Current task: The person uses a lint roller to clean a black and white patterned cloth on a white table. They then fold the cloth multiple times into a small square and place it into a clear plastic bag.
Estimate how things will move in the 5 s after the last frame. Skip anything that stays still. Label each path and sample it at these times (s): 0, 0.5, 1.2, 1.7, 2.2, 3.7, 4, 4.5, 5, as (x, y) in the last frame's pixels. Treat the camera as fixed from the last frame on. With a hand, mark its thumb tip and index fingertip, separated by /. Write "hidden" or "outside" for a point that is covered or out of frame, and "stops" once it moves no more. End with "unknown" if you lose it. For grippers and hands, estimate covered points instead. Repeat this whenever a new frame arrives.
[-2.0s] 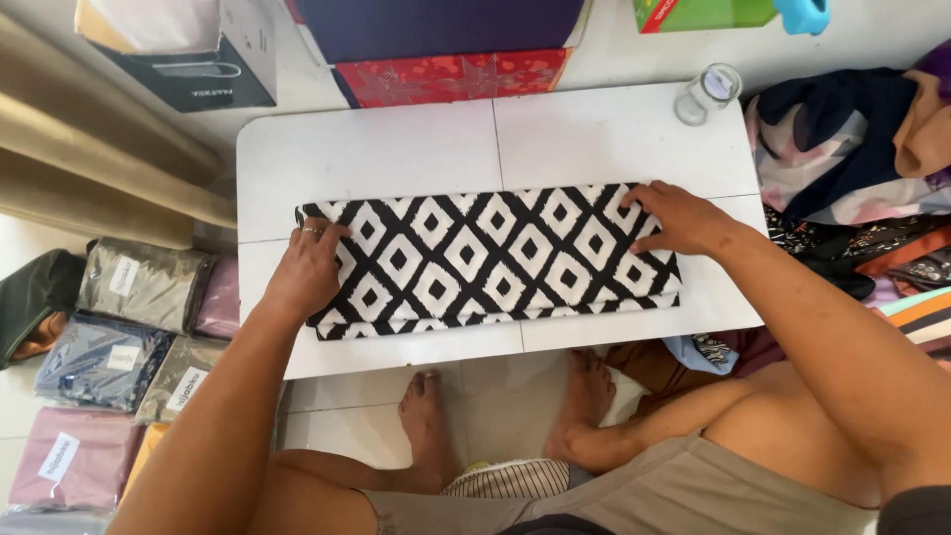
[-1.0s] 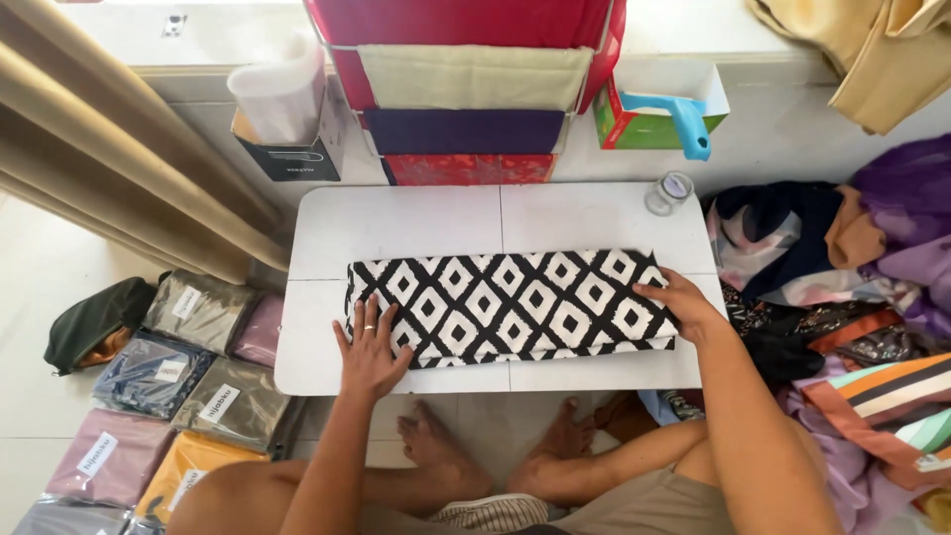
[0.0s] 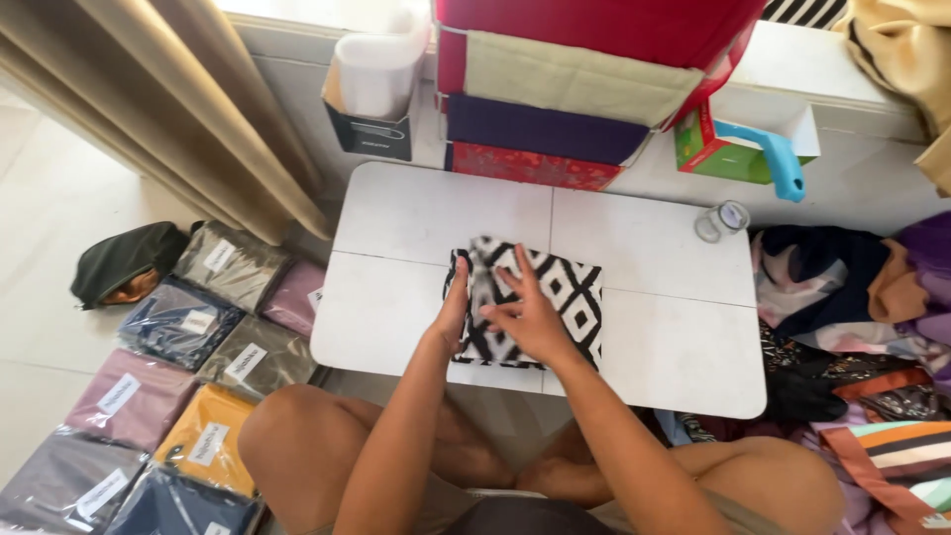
black and white patterned cloth: (532, 305) (513, 297) (513, 306) (523, 306) stops
blue lint roller: (767, 152) (767, 152) (767, 152) (761, 136) (655, 242) (570, 329) (623, 322) (511, 325) (497, 301)
left hand: (460, 258)/(484, 276) (461, 278)/(443, 250) (510, 322)/(488, 278) (509, 330)/(491, 283) (490, 345)/(476, 294) (463, 351)/(468, 320) (464, 352)/(468, 322) (451, 335)/(458, 306) (427, 319)/(432, 296)
right hand: (489, 310)/(527, 246) (540, 320)/(566, 283) (521, 308)/(536, 260) (728, 146)/(805, 126) (662, 295)/(676, 261) (614, 333)/(580, 319) (665, 323)/(632, 313) (554, 325)/(524, 315) (516, 319)/(504, 299)

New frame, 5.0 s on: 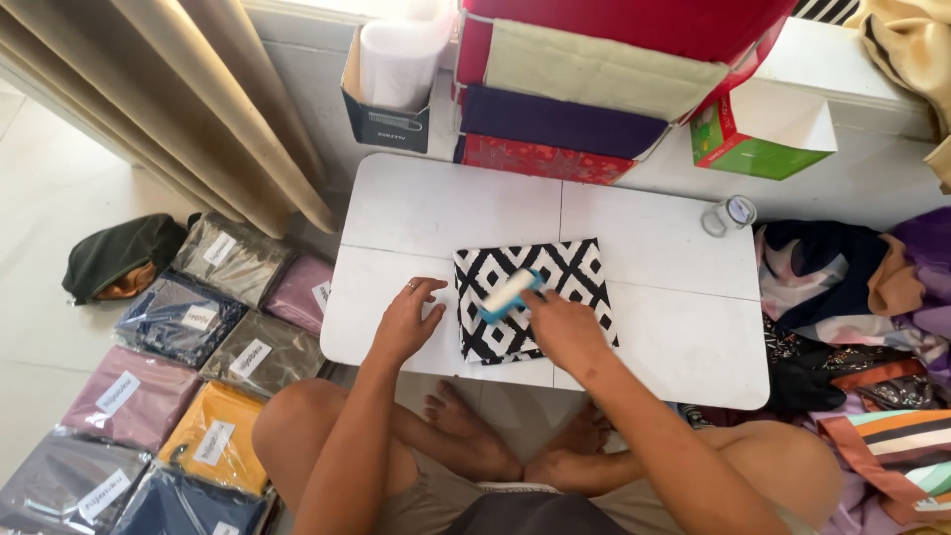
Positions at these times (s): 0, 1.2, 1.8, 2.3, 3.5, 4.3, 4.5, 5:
black and white patterned cloth: (535, 297) (535, 297) (533, 322) (533, 346) (526, 308) stops
blue lint roller: (514, 297) (661, 264) (855, 158) (855, 158) (855, 158) (853, 136) (671, 261) (581, 263)
left hand: (438, 313)/(444, 289) (485, 317)/(488, 277) (482, 282)/(496, 266) (484, 322)/(497, 303) (516, 320)/(490, 272) (503, 349)/(489, 288) (489, 346)/(469, 287) (491, 348)/(467, 288)
right hand: (530, 315)/(517, 294) (694, 282)/(680, 258) (769, 163)/(864, 117) (586, 339)/(579, 307) (546, 322)/(560, 278) (824, 185)/(868, 134) (680, 311)/(688, 278) (589, 292)/(590, 269)

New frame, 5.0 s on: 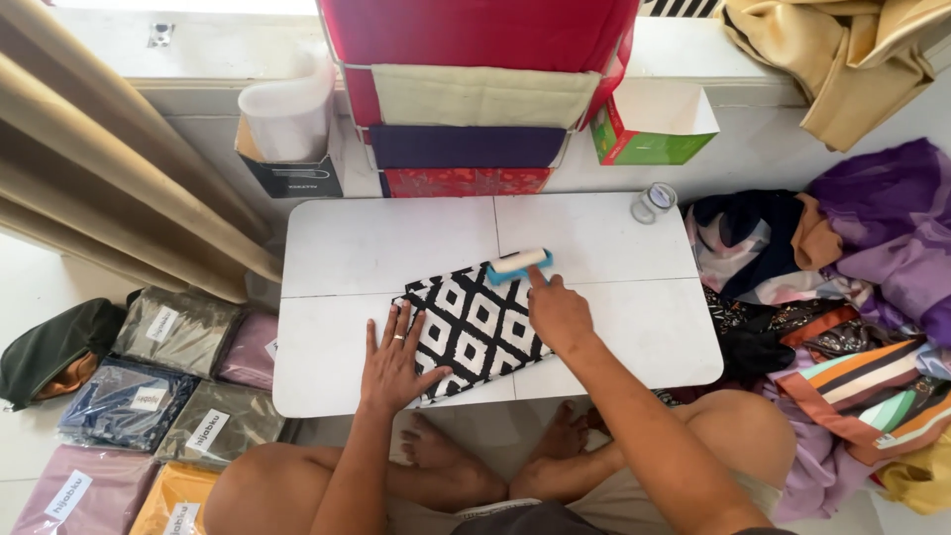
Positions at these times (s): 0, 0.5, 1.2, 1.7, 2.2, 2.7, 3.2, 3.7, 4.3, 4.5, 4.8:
blue lint roller: (522, 269) (536, 305) (534, 334) (487, 315) (425, 313) (552, 278) (689, 126) (679, 148) stops
left hand: (454, 367)/(422, 312) (453, 366)/(421, 312) (424, 357)/(415, 321) (389, 350)/(390, 324) (392, 336)/(395, 311) (416, 354)/(420, 332) (481, 355)/(453, 318) (494, 348)/(474, 309) (532, 302)/(498, 270) (535, 294)/(507, 268) (452, 308)/(443, 293)
right hand: (537, 295)/(535, 272) (554, 330)/(552, 309) (574, 328)/(551, 316) (534, 305)/(506, 295) (472, 304)/(445, 290) (597, 279)/(572, 258) (704, 154)/(729, 132) (530, 309)/(559, 274) (552, 315)/(554, 312) (543, 316)/(544, 307) (492, 323)/(495, 310)

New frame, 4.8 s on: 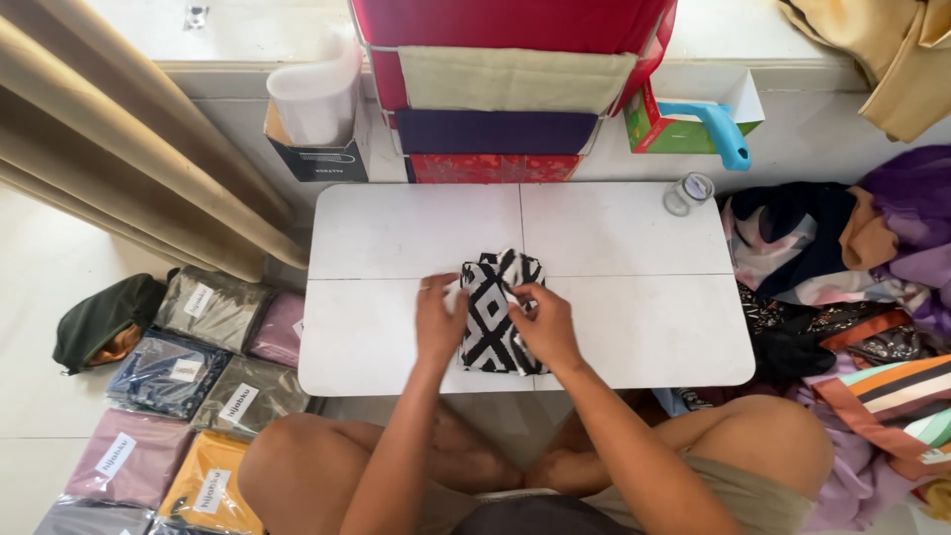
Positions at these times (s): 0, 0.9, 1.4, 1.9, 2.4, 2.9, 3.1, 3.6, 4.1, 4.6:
blue lint roller: (715, 125) (715, 125) (715, 125) (715, 125) (709, 97) (536, 303) (506, 253) (563, 310) (492, 338) (480, 263)
left hand: (469, 293)/(461, 278) (490, 349)/(469, 314) (509, 314)/(512, 280) (504, 318)/(503, 280) (499, 343)/(477, 293) (497, 341)/(466, 290) (495, 340)/(466, 290) (482, 322)/(468, 283) (442, 318)/(432, 278) (460, 321)/(456, 289)
right hand: (510, 308)/(513, 296) (488, 321)/(484, 279) (492, 337)/(514, 291) (497, 337)/(516, 285) (719, 118)/(749, 75) (558, 321)/(553, 301) (529, 277)/(526, 255) (604, 321)/(580, 302) (532, 346)/(517, 323) (503, 284)/(506, 263)

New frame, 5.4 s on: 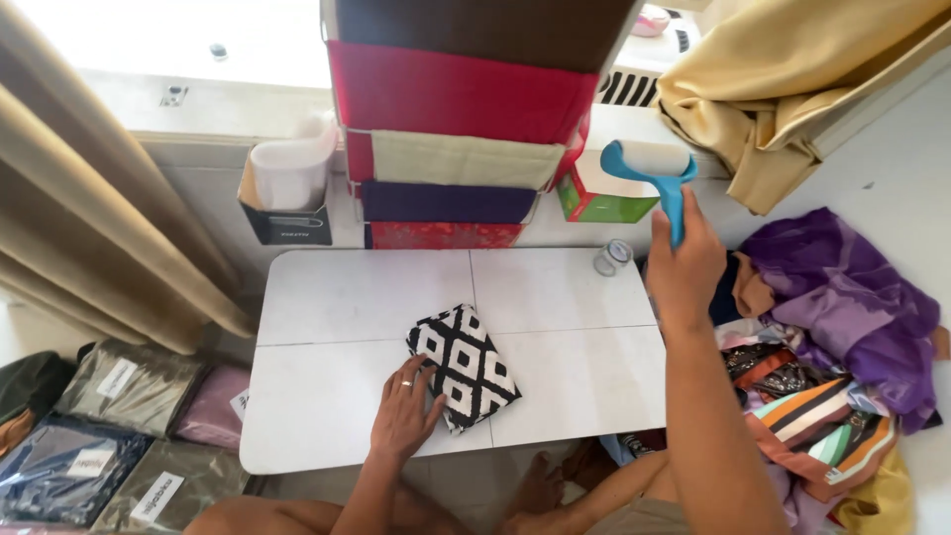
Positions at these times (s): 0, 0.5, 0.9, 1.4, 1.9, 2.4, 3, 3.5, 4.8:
blue lint roller: (657, 175) (641, 202) stops
clear plastic bag: hidden hidden hidden (308, 191) (365, 245) (525, 478) (467, 326) (455, 298) (372, 333)
left hand: (444, 395)/(430, 367) (431, 383)/(415, 362) (341, 213)/(318, 186) (282, 182)/(285, 184) (292, 161)/(286, 152) (500, 317)/(498, 301) (422, 319)/(417, 289) (389, 349)/(378, 319) (369, 361)/(348, 337)
right hand: (650, 219)/(674, 193) (602, 204)/(653, 160) (493, 424)/(473, 374) (502, 406)/(478, 360) (485, 373)/(466, 333) (552, 257)/(488, 241) (478, 308)/(468, 262) (455, 308)/(447, 278) (461, 347)/(473, 335)

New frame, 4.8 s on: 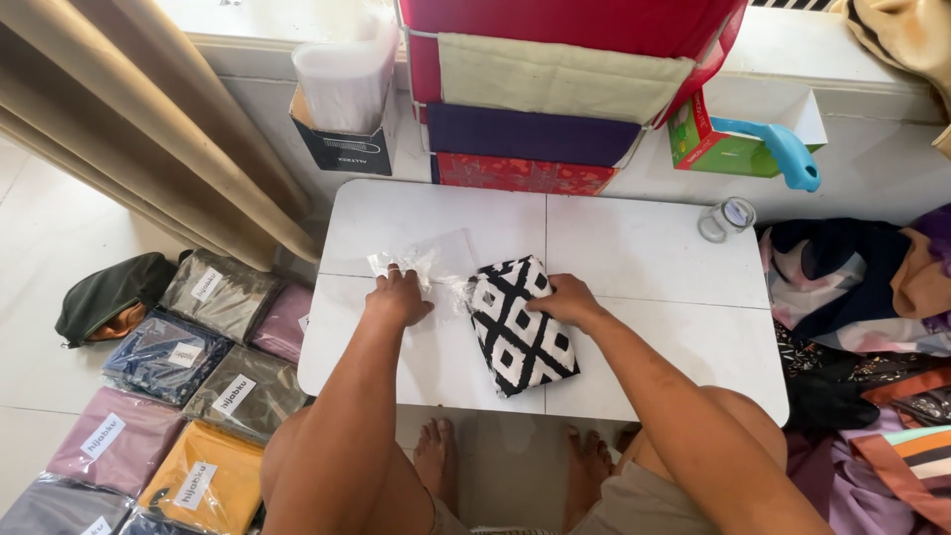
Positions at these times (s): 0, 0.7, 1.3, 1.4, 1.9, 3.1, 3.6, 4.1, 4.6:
black and white patterned cloth: (520, 325) (591, 353) (558, 270) (545, 258) (539, 266) (531, 265) (550, 237) (531, 244) (541, 252)
clear plastic bag: (426, 282) (639, 415) stops
left hand: (428, 306)/(410, 279) (558, 337)/(559, 291) (504, 254)/(511, 244) (497, 248)/(504, 238) (479, 269)/(482, 252) (464, 266)/(466, 248) (483, 292)/(483, 221) (486, 239)/(472, 231) (485, 252)/(476, 230)
right hand: (524, 307)/(540, 294) (591, 326)/(564, 293) (691, 256)/(612, 249) (687, 247)/(608, 242) (620, 261)/(590, 244) (587, 277)/(584, 245) (617, 243)/(593, 224) (662, 224)/(582, 231) (593, 265)/(595, 239)

